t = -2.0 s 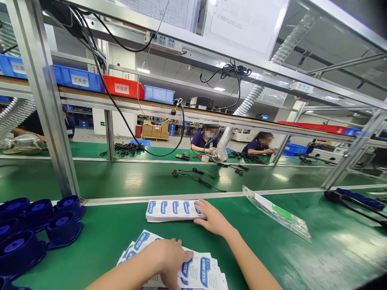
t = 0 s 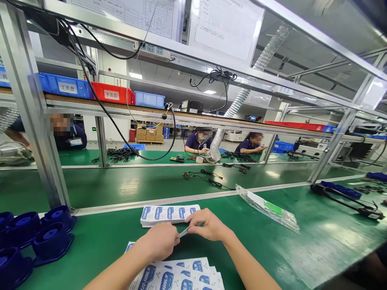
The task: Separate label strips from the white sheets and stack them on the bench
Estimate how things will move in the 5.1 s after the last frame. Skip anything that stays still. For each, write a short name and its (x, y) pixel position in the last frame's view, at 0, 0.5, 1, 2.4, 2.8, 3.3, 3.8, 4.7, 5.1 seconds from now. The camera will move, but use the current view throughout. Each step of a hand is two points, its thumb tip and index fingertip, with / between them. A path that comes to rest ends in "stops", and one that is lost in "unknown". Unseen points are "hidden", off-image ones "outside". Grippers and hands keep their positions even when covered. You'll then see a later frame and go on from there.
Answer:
blue and white label strip: (172, 238) (160, 223) hidden hidden hidden hidden hidden hidden hidden
blue and white label strip: hidden (166, 279) (177, 226) hidden hidden hidden hidden hidden hidden
blue and white label strip: hidden hidden hidden (167, 273) (163, 222) hidden hidden hidden hidden
blue and white label strip: hidden hidden hidden hidden (168, 270) (171, 208) (172, 207) hidden hidden
blue and white label strip: hidden hidden hidden hidden hidden (169, 270) (168, 235) (170, 212) (169, 211)
blue and white label strip: hidden hidden hidden hidden hidden hidden (166, 270) (166, 270) (161, 235)
left hand: (178, 241)/(173, 246) (164, 218)/(162, 227) (175, 230)/(167, 237) (179, 242)/(181, 226) (177, 232)/(177, 222) (173, 228)/(175, 211) (179, 242)/(175, 249) (178, 235)/(182, 220) (176, 235)/(171, 245)
right hand: (188, 231)/(190, 234) (191, 216)/(188, 208) (195, 215)/(193, 217) (193, 221)/(193, 225) (190, 222)/(190, 226) (191, 216)/(189, 220) (194, 210)/(187, 210) (196, 212)/(194, 217) (188, 226)/(188, 229)

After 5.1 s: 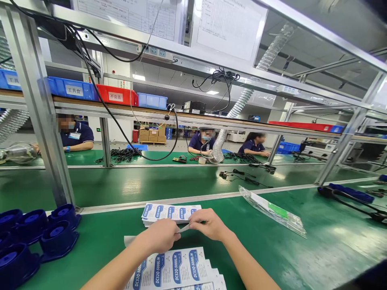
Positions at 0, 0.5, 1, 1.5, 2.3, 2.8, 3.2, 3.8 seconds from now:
blue and white label strip: (163, 235) (171, 213) (171, 213) hidden hidden hidden hidden hidden
blue and white label strip: (167, 269) (167, 269) (168, 234) (171, 214) (171, 214) hidden hidden hidden
blue and white label strip: hidden hidden hidden (169, 272) (175, 258) (167, 218) (172, 213) hidden
blue and white label strip: hidden hidden hidden hidden hidden (173, 258) (170, 249) (170, 214)
left hand: (179, 236)/(173, 246) outside/(187, 257) (178, 240)/(177, 238) (178, 278)/(182, 249) (170, 271)/(167, 267) (174, 238)/(178, 212) (170, 256)/(168, 262) (181, 245)/(187, 220)
right hand: (190, 227)/(190, 230) (195, 220)/(193, 224) (192, 235)/(191, 236) (195, 221)/(192, 225) (193, 223)/(190, 215) (194, 219)/(192, 222) (193, 219)/(190, 214) (193, 220)/(193, 223)

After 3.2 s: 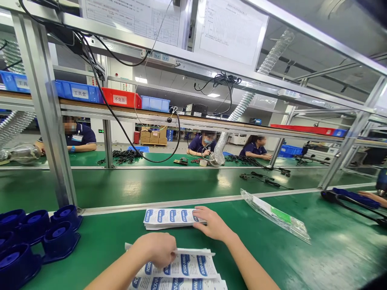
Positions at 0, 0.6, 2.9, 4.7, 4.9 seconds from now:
blue and white label strip: (171, 252) (171, 216) hidden hidden hidden
left hand: (172, 259)/(169, 265) (182, 249)/(188, 223) outside/(200, 260) unknown
right hand: (194, 222)/(191, 217) (194, 223)/(194, 226) (194, 216)/(195, 221) (195, 222)/(193, 226) (193, 224)/(193, 227)

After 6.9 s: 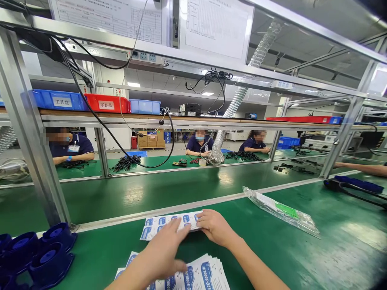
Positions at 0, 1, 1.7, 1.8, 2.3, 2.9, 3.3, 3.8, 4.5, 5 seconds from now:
blue and white label strip: hidden hidden (167, 244) (172, 224) hidden hidden hidden hidden hidden hidden
blue and white label strip: hidden hidden (172, 272) (172, 264) (168, 230) (172, 224) hidden hidden hidden hidden
blue and white label strip: hidden hidden hidden hidden hidden (166, 281) (172, 223) (172, 225) hidden hidden
blue and white label strip: hidden hidden hidden hidden hidden hidden (168, 278) (172, 272) (165, 245) (171, 224)
right hand: (200, 228)/(196, 232) (196, 228)/(198, 233) (199, 220)/(192, 218) (198, 231)/(195, 229) (197, 229)/(195, 233) (199, 227)/(197, 233) (197, 228)/(196, 234) (197, 230)/(197, 235) (192, 239)/(192, 243) (197, 230)/(194, 232)

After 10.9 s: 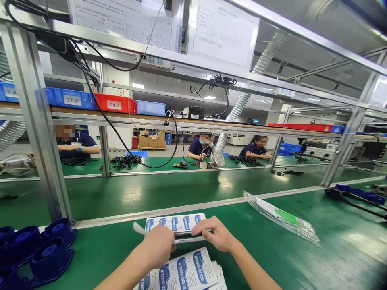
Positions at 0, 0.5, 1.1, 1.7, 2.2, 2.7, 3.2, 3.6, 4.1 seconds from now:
blue and white label strip: (169, 237) (173, 226) hidden hidden hidden hidden hidden hidden hidden
blue and white label strip: (172, 273) (172, 273) (167, 236) (171, 227) hidden hidden hidden hidden hidden
blue and white label strip: hidden hidden hidden (176, 274) (174, 241) (173, 225) hidden hidden hidden
blue and white label strip: hidden hidden hidden hidden hidden (177, 271) (174, 222) (172, 224) hidden
blue and white label strip: hidden hidden hidden hidden hidden hidden hidden (172, 238) (174, 225)
left hand: (174, 247)/(175, 243) outside/(202, 261) (178, 255)/(181, 222) outside/(183, 244) (174, 253)/(178, 229) outside/(190, 267) (174, 253)/(179, 216) (178, 236)/(177, 248) (172, 286)/(178, 284)

